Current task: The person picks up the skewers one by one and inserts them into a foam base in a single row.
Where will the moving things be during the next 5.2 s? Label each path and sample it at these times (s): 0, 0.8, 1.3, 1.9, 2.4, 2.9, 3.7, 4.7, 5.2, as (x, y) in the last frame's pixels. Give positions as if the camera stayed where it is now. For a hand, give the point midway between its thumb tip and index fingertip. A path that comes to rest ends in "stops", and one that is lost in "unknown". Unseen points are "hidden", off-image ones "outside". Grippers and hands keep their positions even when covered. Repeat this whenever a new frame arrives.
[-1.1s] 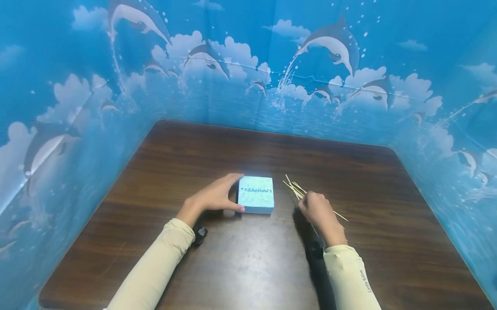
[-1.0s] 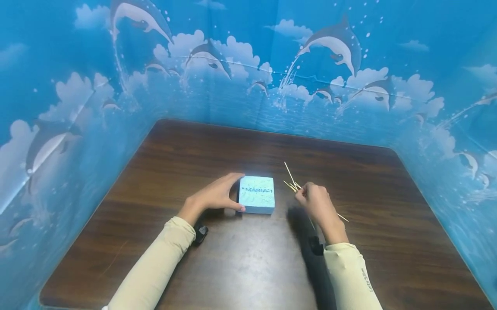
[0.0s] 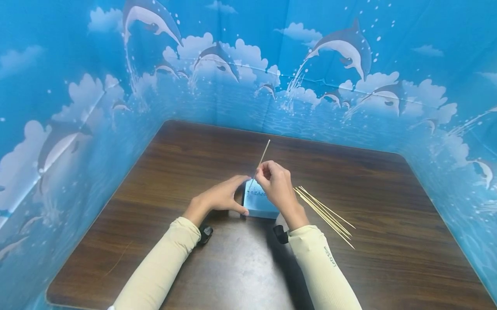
thin wooden skewer: (328, 208) (328, 208) (325, 207) (308, 188) (271, 165) (263, 165) (260, 168) stops
thin wooden skewer: hidden hidden hidden hidden (328, 212) (328, 212) (328, 212) (326, 209) (317, 193)
right hand: (254, 172) (292, 178) (315, 205) (303, 189) (267, 167) (259, 168) (256, 173) (316, 206) (313, 194)

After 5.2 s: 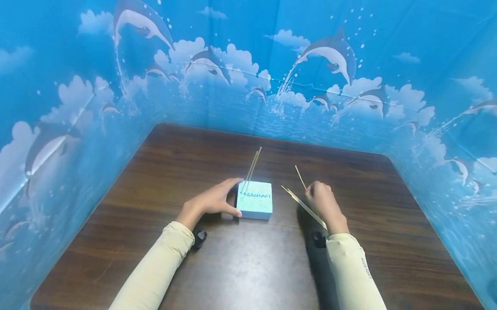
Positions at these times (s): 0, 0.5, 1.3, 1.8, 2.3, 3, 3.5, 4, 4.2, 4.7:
thin wooden skewer: (308, 193) (271, 167) (256, 175) stops
thin wooden skewer: hidden hidden hidden hidden (311, 211) (310, 210) (311, 208) (298, 165) (284, 162) (264, 167)
right hand: (304, 194) (268, 167) (251, 180) (280, 188) (305, 212) (304, 213) (308, 211) (290, 175) (276, 170) (257, 175)

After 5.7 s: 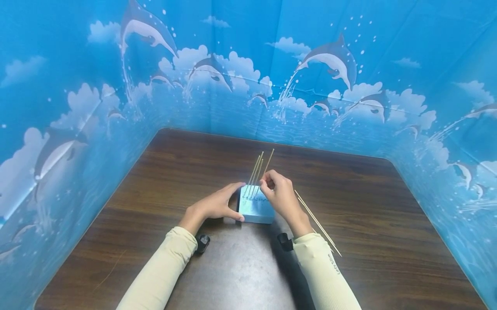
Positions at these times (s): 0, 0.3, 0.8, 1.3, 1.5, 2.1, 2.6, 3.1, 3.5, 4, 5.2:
thin wooden skewer: hidden hidden hidden hidden (315, 216) (317, 216) (283, 172) (270, 174) (265, 179) stops
thin wooden skewer: hidden hidden hidden hidden (315, 219) (315, 219) hidden hidden hidden hidden (298, 177)
right hand: (257, 182) (256, 183) (253, 192) (295, 201) (305, 215) (308, 211) (282, 171) (269, 171) (262, 180) (283, 179) (294, 180)

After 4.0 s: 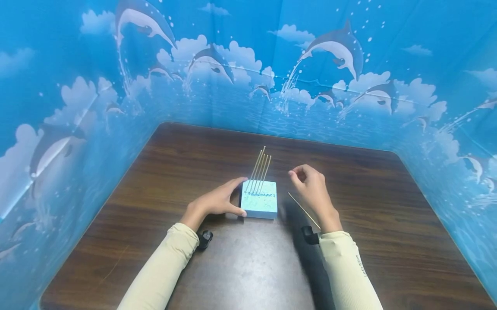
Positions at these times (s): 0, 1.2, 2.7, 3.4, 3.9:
thin wooden skewer: hidden (301, 172) (270, 176) stops
thin wooden skewer: (310, 217) (310, 217) (310, 217) (308, 219) (293, 177)
right hand: (286, 174) (297, 176) (284, 186) (300, 214) (290, 175)

